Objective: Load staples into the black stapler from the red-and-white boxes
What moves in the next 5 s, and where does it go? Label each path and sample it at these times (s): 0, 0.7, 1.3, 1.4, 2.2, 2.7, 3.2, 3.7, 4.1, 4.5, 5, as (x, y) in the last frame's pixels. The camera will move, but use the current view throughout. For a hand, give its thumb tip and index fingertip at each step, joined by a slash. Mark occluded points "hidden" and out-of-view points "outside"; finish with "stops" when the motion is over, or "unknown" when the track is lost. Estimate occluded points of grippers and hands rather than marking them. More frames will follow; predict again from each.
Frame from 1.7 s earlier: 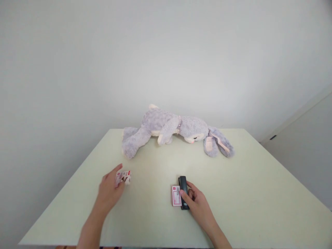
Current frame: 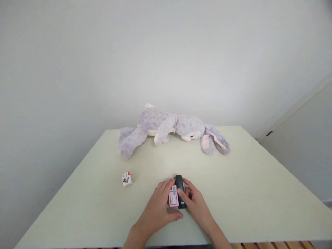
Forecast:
black stapler: (180, 191) (180, 192) (182, 191) (190, 191) (227, 177) stops
small white box with a black picture: (127, 179) (166, 176) (172, 181) (180, 180) (214, 168) stops
red-and-white staple box: (174, 196) (172, 196) (175, 199) (184, 197) (222, 183) stops
left hand: (179, 212)/(178, 182) (166, 175)/(165, 176) (171, 193)/(174, 185) (179, 192)/(182, 184) (164, 190)/(168, 184) (164, 199)/(164, 182) stops
right hand: (181, 189)/(182, 179) (179, 210)/(181, 184) (182, 208)/(179, 185) (190, 206)/(185, 186) (233, 203)/(239, 214) (170, 195)/(170, 178) (167, 198)/(169, 179) stops

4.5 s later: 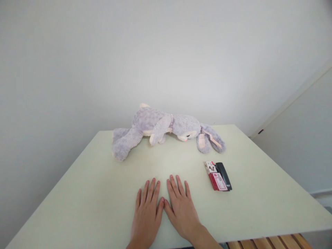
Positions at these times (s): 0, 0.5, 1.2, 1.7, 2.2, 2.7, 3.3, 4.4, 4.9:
black stapler: (224, 176) (224, 176) (224, 176) (224, 175) (166, 194) (183, 194) (180, 195) (167, 195) (178, 189)
small white box with a black picture: (210, 167) (210, 167) (210, 167) (211, 166) (158, 181) (159, 173) stops
red-and-white staple box: (219, 181) (219, 181) (219, 181) (219, 181) (158, 201) (140, 190) (140, 176) stops
red-and-white staple box: hidden hidden hidden hidden hidden (154, 203) (154, 203) (154, 203) (164, 208)
left hand: (160, 200)/(162, 183) (160, 200)/(162, 183) (167, 200)/(171, 192) (214, 168)/(212, 171) (154, 186)/(158, 189) (143, 188)/(138, 180) (134, 202)/(139, 187) (167, 221)/(170, 201) (155, 218)/(160, 206)
right hand: (165, 200)/(167, 181) (163, 202)/(166, 181) (174, 198)/(168, 184) (224, 170)/(220, 169) (166, 187)/(163, 186) (183, 189)/(180, 186) (178, 194)/(180, 181) (162, 199)/(163, 193) (207, 184)/(203, 183)

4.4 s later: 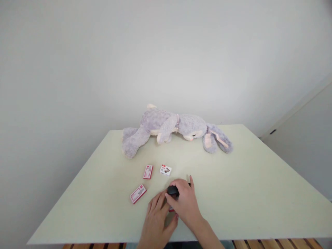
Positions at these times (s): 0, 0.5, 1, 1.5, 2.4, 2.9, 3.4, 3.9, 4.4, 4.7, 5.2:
black stapler: (174, 191) (184, 186) (184, 185) (184, 185) (184, 185) (184, 185) (174, 186) (175, 181) (186, 191) (182, 195) (182, 195)
red-and-white staple box: (171, 209) (171, 204) (181, 203) (172, 204) (181, 203) (179, 202) (179, 202) (182, 201) (174, 200) (172, 201) (173, 207)
left hand: (173, 215)/(176, 197) (162, 212)/(167, 202) (168, 210)/(171, 201) (166, 212)/(169, 197) (163, 207)/(164, 200) (170, 205)/(171, 198) (176, 208)/(173, 193) (187, 208)/(178, 192) (171, 211)/(173, 190) (174, 209)/(172, 188) (169, 220)/(168, 217)
right hand: (168, 195)/(169, 189) (213, 183)/(209, 182) (187, 198)/(190, 206) (170, 195)/(168, 191) (189, 202)/(188, 203) (193, 194)/(198, 199) (182, 187)/(184, 182) (178, 186)/(181, 182) (184, 192)/(186, 188) (180, 196)/(181, 190) (181, 195)/(182, 189)

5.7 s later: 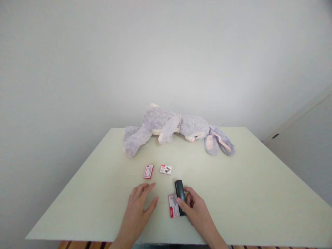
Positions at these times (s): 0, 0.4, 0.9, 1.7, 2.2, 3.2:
red-and-white staple box: (148, 172) (148, 172) (148, 172) (154, 185) (159, 196) (173, 205)
red-and-white staple box: (142, 199) (146, 204) (174, 207) (174, 205) (174, 205) hidden
left hand: (154, 199)/(156, 184) (143, 215)/(146, 192) (174, 219)/(180, 198) (152, 198)/(154, 175) (161, 205)/(161, 188) (167, 173)/(168, 164)
right hand: (179, 198)/(181, 192) (179, 198)/(180, 192) (179, 198)/(180, 191) (179, 198)/(180, 192) (178, 198)/(180, 192) (182, 226)/(186, 190)

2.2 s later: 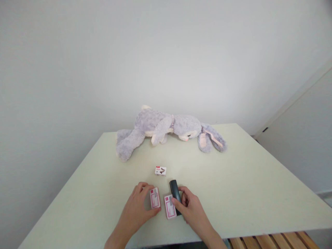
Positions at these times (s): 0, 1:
red-and-white staple box: (155, 198) (169, 206)
left hand: (157, 207)/(157, 190) (162, 174)/(163, 165)
right hand: (174, 198)/(176, 192) (178, 225)/(181, 189)

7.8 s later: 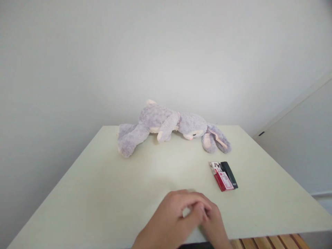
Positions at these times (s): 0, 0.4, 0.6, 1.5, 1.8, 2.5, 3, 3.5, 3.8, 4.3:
black stapler: (229, 174) (229, 174) (229, 174) (229, 174) (229, 174) (229, 174) (229, 174) (217, 177) (185, 184) (186, 186)
small white box with a black picture: (215, 167) (215, 167) (215, 167) (215, 167) (215, 167) (215, 167) (215, 167) (206, 167) (177, 174) (172, 175)
red-and-white staple box: (225, 181) (225, 181) (225, 181) (225, 181) (225, 181) (225, 181) (225, 181) (211, 183) (178, 189) (159, 181)
left hand: (196, 212)/(207, 214) (167, 206)/(170, 187) (166, 205)/(170, 187) (166, 205)/(170, 188) (166, 206)/(171, 189) (167, 206)/(170, 189) (192, 210)/(193, 194) (211, 172)/(208, 171) (179, 183)/(177, 176) (162, 182)/(158, 172)

